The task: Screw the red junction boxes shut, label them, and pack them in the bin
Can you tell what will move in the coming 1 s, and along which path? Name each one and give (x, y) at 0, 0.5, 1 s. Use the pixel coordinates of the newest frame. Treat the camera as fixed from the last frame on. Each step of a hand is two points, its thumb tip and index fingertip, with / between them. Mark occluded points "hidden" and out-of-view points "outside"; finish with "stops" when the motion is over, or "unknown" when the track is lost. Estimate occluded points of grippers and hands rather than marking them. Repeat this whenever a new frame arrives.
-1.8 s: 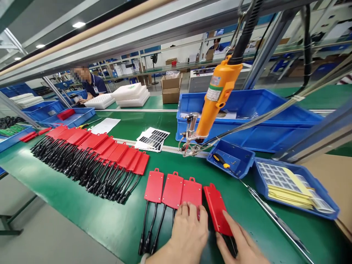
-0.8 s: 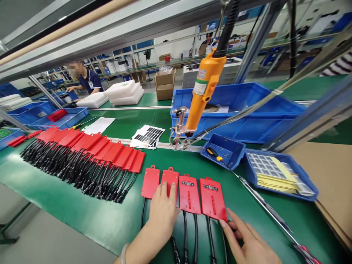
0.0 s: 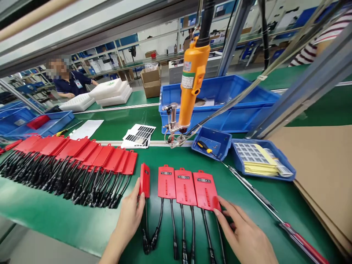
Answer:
red junction box with cables: (145, 180) (151, 183) (151, 179)
red junction box with cables: (206, 191) (204, 189) (203, 184)
left hand: (142, 193)/(141, 178) (137, 201)/(150, 185) (159, 193)/(169, 184)
right hand: (218, 210)/(216, 198) (217, 211)/(207, 194) (206, 204)/(185, 191)

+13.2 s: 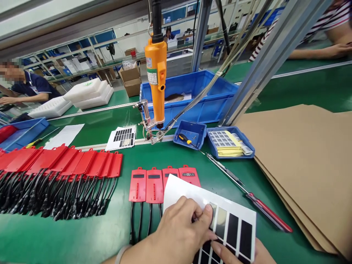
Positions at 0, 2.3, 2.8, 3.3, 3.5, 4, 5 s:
red junction box with cables: (137, 185) (137, 185) (137, 185) (138, 179) (137, 178) (138, 181) (135, 180)
red junction box with cables: (171, 177) (171, 177) (171, 177) (169, 185) (169, 185) (170, 184) (164, 182)
red junction box with cables: (190, 177) (190, 177) (187, 187) (183, 179) (183, 178) (184, 178) (171, 179)
sheet of black labels: (212, 224) (205, 214) (118, 139) (122, 141) stops
left hand: (213, 227)/(217, 205) (174, 206)/(177, 182) (107, 131)/(104, 129) (153, 208)/(147, 181) (156, 203)/(148, 175) (166, 209)/(159, 174) (138, 193)/(133, 170)

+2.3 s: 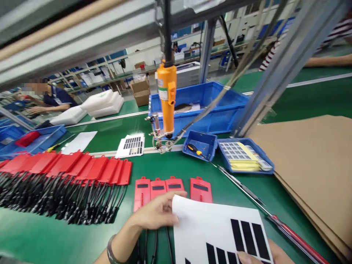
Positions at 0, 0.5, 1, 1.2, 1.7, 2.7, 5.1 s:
red junction box with cables: (142, 194) (142, 194) (147, 189) (147, 187) (147, 190) (145, 189) (275, 259)
red junction box with cables: (158, 191) (158, 191) (162, 197) (162, 195) (163, 195) (160, 195) outside
red junction box with cables: (175, 188) (175, 188) (179, 198) (179, 197) (180, 197) (174, 194) outside
red junction box with cables: (201, 192) (199, 201) (194, 192) (194, 191) (195, 191) (181, 191) hidden
sheet of black labels: (220, 235) (129, 146) (132, 149) (132, 149) (132, 149) (132, 149) hidden
left hand: (185, 220)/(188, 195) (120, 139)/(117, 137) (162, 222)/(156, 191) (165, 216)/(158, 185) (176, 224)/(168, 185) (147, 203)/(143, 179) outside/(268, 247)

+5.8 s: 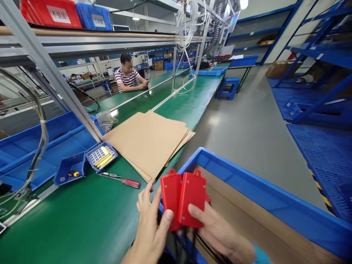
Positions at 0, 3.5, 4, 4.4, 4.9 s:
red junction box with cables: hidden outside (47, 221) stops
left hand: (169, 208)/(165, 185) outside (45, 238)/(45, 222) stops
right hand: (191, 201)/(178, 191) outside outside outside outside

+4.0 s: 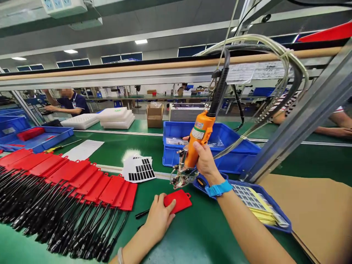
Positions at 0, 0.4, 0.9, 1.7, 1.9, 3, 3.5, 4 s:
orange hanging electric screwdriver: (199, 138) (198, 143) (193, 146) (212, 153) (211, 152) (201, 124) (182, 145) (200, 142)
right hand: (193, 141)/(185, 138) (194, 146)/(184, 145) (188, 150)/(183, 152) (207, 158)/(197, 155) (206, 158)/(196, 157) (198, 134)/(185, 131) (178, 150)/(172, 150) (192, 149)/(182, 146)

